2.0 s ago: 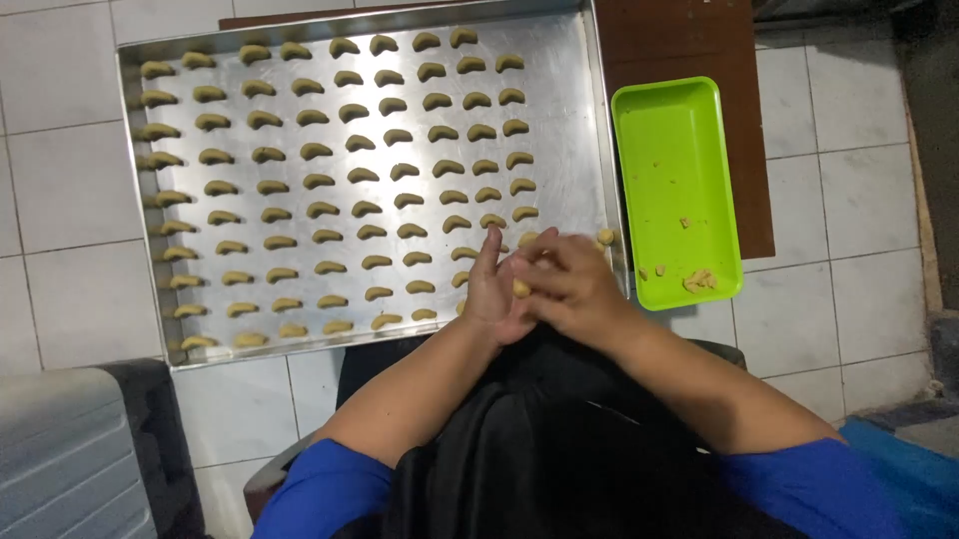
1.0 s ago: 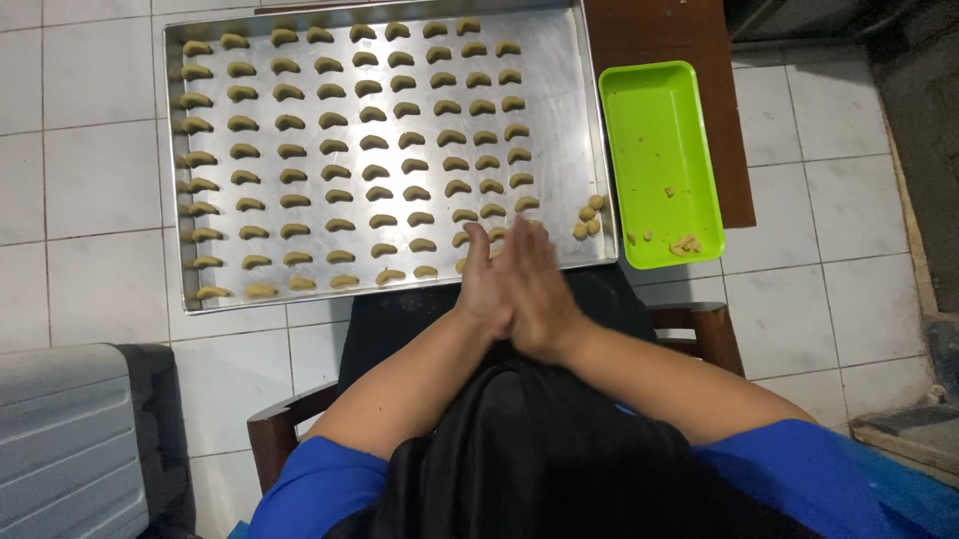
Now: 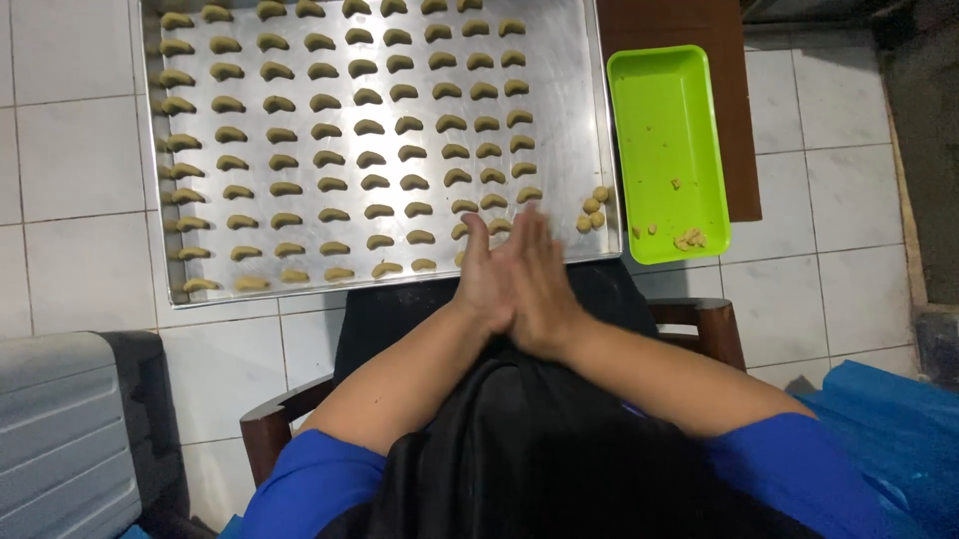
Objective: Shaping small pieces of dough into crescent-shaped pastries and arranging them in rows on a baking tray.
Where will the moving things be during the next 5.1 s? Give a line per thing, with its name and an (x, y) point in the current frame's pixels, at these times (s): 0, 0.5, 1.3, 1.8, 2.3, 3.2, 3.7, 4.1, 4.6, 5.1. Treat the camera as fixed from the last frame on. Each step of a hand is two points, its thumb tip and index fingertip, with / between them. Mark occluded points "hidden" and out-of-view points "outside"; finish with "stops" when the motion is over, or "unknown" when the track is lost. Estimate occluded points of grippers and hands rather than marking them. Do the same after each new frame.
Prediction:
left hand: (455, 217)/(537, 205) (485, 220)/(571, 222) (477, 223)/(552, 209) (462, 221)/(552, 199) (484, 221)/(563, 222) (471, 361)/(508, 213) (470, 241)/(563, 198) (460, 233)/(552, 206) (447, 220)/(545, 219) (475, 207)/(506, 193)
right hand: (491, 302)/(519, 226) (502, 257)/(569, 163) (472, 338)/(524, 217) (482, 327)/(532, 223) (514, 273)/(569, 171) (498, 317)/(546, 197) (497, 268)/(544, 190) (510, 275)/(561, 169) (569, 267)/(543, 159) (514, 287)/(510, 264)

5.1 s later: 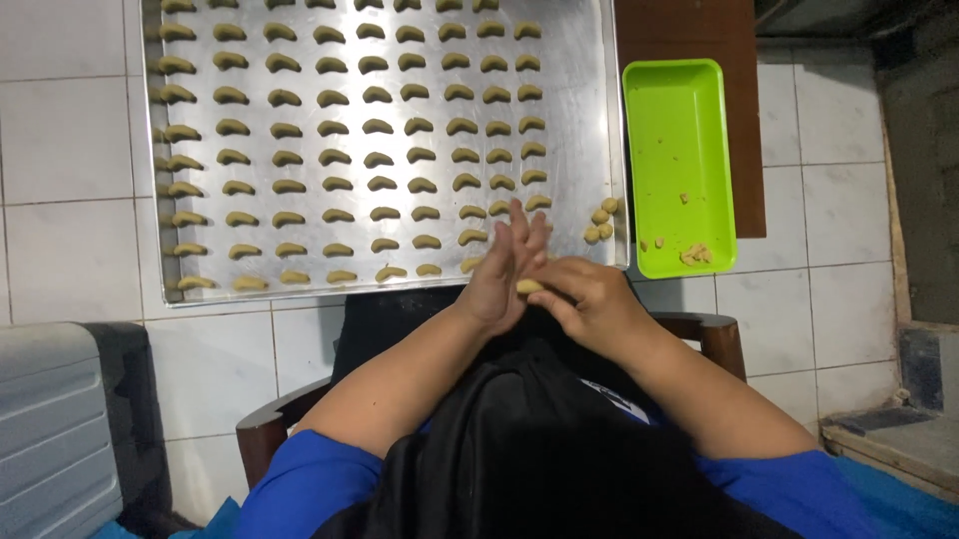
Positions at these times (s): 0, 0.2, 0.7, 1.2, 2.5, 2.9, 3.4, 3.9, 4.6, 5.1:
small dough piece: (527, 286) (529, 240) (532, 145) (538, 8) (520, 4) stops
small dough piece: (610, 205) (610, 205) (610, 205) (610, 205) (610, 205) (610, 205) (576, 232) (542, 260) hidden hidden
left hand: (489, 216)/(516, 200) (533, 223)/(526, 191) (495, 164)/(499, 155) (524, 200)/(518, 170) (523, 196)/(514, 159) (526, 212)/(511, 171) (522, 201)/(512, 170) (520, 188)/(582, 207) (508, 234)/(587, 233) (516, 229)/(556, 204)
right hand: (524, 298)/(521, 275) (534, 273)/(531, 270) (536, 155)/(536, 139) (544, 24)/(544, 8) (534, 20)/(525, 0) (556, 69)/(558, 56) (617, 226)/(604, 217) (561, 243)/(555, 211) (539, 266)/(562, 199) (521, 330)/(544, 245)

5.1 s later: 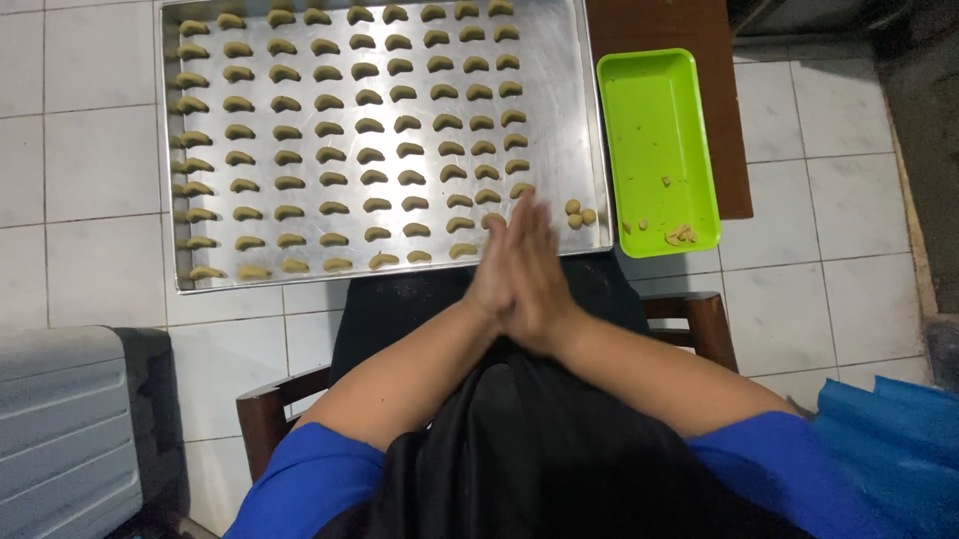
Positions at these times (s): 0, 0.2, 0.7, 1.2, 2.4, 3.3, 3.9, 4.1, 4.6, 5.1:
left hand: (488, 207)/(530, 187) (469, 212)/(538, 208) (458, 217)/(529, 211) (451, 208)/(544, 200) (468, 215)/(564, 221) (458, 314)/(515, 199) (452, 212)/(553, 207) (466, 349)/(498, 212) (445, 217)/(535, 209) (450, 209)/(555, 219)
right hand: (492, 299)/(511, 218) (497, 258)/(525, 189) (471, 277)/(519, 192) (478, 332)/(510, 219) (500, 272)/(551, 179) (480, 307)/(523, 195) (492, 271)/(525, 192) (482, 310)/(520, 200) (468, 356)/(483, 243) (501, 256)/(519, 186)

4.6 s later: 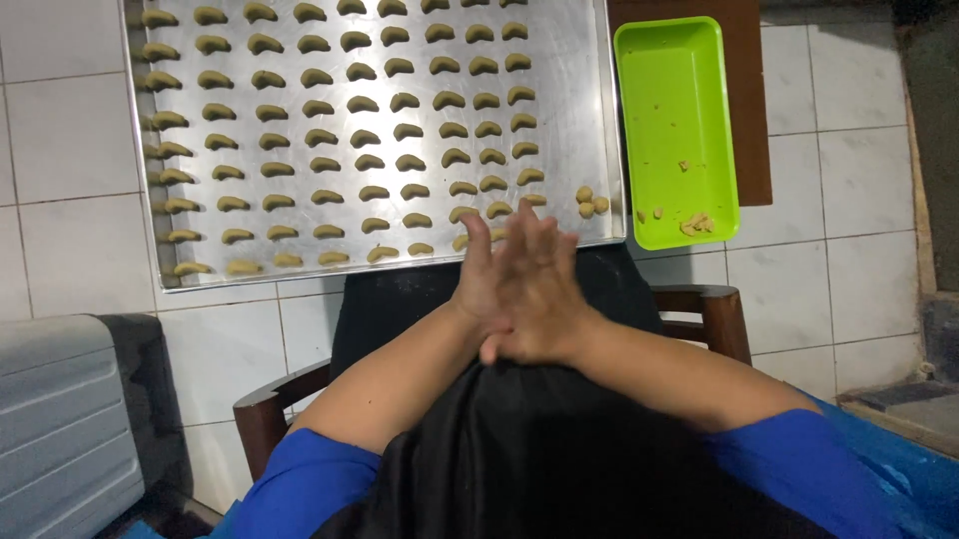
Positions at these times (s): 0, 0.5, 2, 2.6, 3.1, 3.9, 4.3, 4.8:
left hand: (450, 217)/(547, 203) (454, 205)/(569, 215) (461, 207)/(559, 193) (476, 213)/(569, 218) (481, 361)/(506, 217) (487, 257)/(549, 197) (474, 262)/(548, 181) (474, 208)/(566, 194)
right hand: (476, 364)/(493, 245) (510, 255)/(531, 180) (476, 365)/(488, 246) (516, 260)/(568, 152) (495, 310)/(542, 187) (499, 265)/(554, 174) (492, 342)/(518, 219) (516, 240)/(566, 169)

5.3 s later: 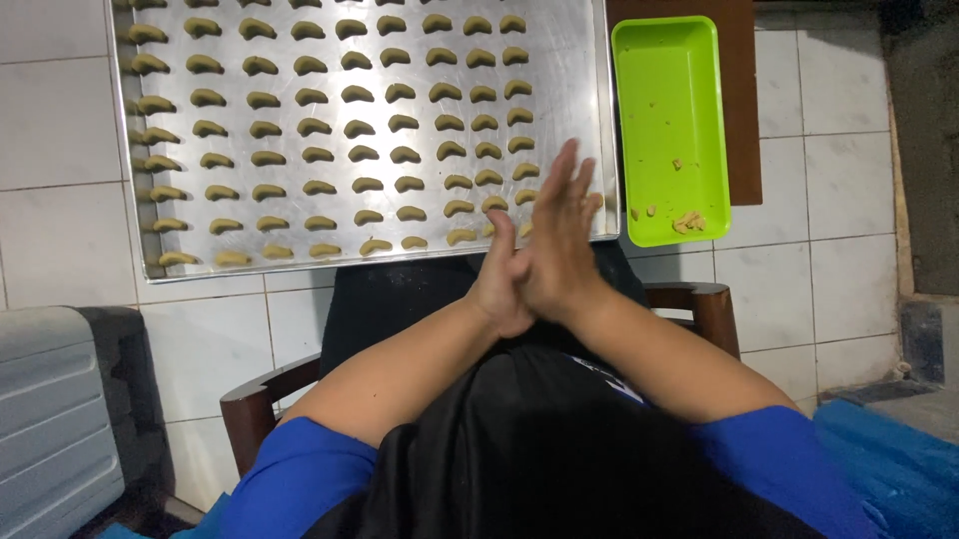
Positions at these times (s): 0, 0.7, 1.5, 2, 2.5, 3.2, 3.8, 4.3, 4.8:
small dough piece: hidden hidden hidden (522, 240) (560, 233) (555, 144) stops
small dough piece: (580, 188) (580, 188) (580, 188) (580, 188) (580, 188) hidden hidden (523, 228) hidden
left hand: (483, 209)/(576, 222) (466, 219)/(540, 184) (461, 206)/(560, 187) (457, 190)/(536, 177) (559, 174)/(550, 152) (498, 125)/(501, 116) (512, 133)/(515, 128) (488, 159)/(554, 171) (460, 209)/(569, 206)
right hand: (504, 268)/(559, 156) (507, 242)/(570, 152) (498, 269)/(561, 154) (521, 259)/(535, 216) (552, 235)/(553, 227) (558, 143)/(555, 135) (571, 199)/(575, 195) (523, 232)/(521, 204) (492, 226)/(533, 158)

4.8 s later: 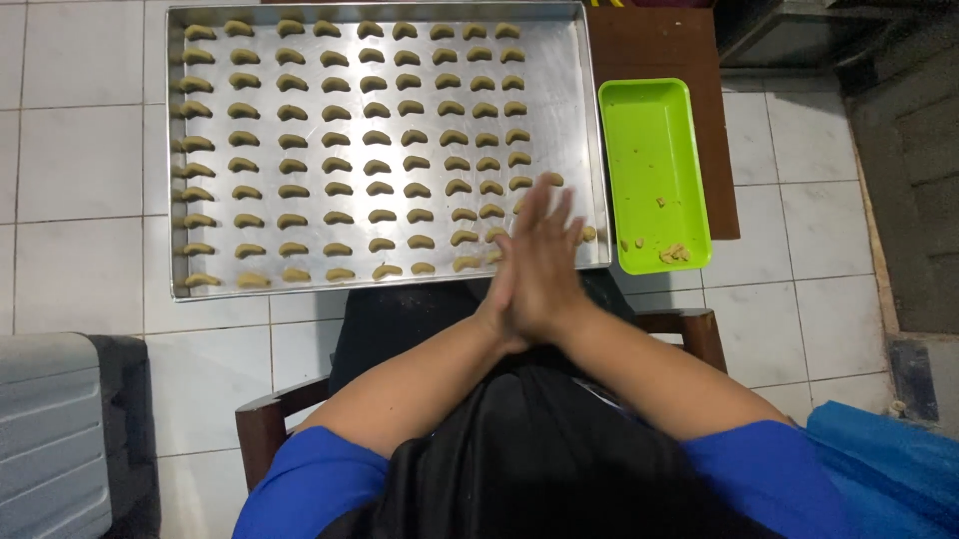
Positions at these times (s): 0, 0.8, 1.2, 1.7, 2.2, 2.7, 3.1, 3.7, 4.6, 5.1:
left hand: (468, 230)/(564, 228) (476, 249)/(548, 193) (484, 231)/(562, 244) (473, 235)/(557, 226) (487, 230)/(560, 231) (483, 222)/(566, 237) (463, 232)/(558, 229) (477, 237)/(574, 243) (473, 358)/(514, 216) (470, 225)/(554, 200)
right hand: (496, 245)/(531, 185) (475, 383)/(507, 253) (473, 383)/(501, 261) (508, 291)/(561, 194) (473, 289)/(527, 218) (478, 380)/(499, 267) (488, 347)/(514, 243) (507, 294)/(559, 185) (489, 318)/(534, 208) (493, 278)/(531, 212)

